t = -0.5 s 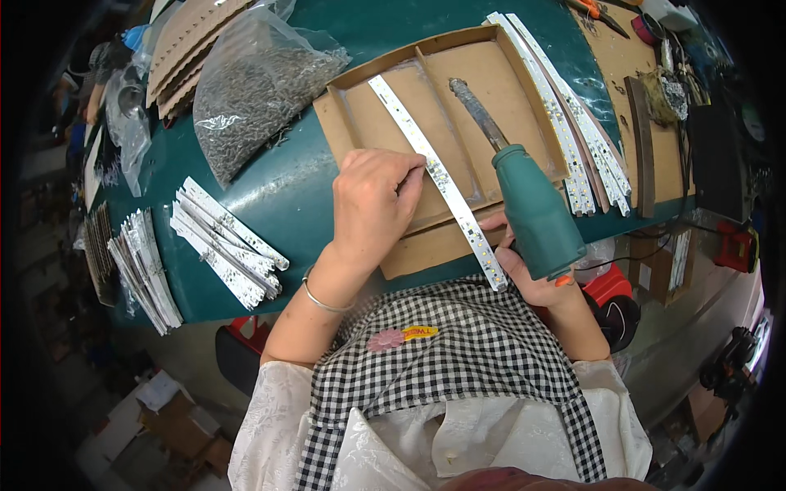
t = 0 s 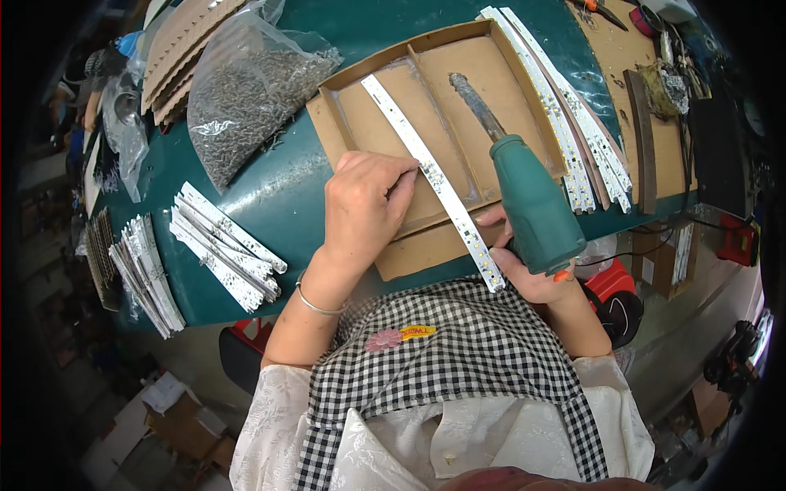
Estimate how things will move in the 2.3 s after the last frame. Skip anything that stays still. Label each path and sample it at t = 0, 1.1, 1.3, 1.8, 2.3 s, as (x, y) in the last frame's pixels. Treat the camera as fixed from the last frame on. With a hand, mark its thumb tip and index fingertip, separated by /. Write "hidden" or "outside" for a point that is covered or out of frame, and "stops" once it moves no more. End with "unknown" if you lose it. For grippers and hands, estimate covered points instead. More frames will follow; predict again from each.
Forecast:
green soldering gun: (528, 193) (561, 210) stops
right hand: (497, 257)/(509, 193) (545, 282)/(554, 222) (544, 278)/(552, 222) (545, 278)/(555, 222) (543, 277)/(551, 231)

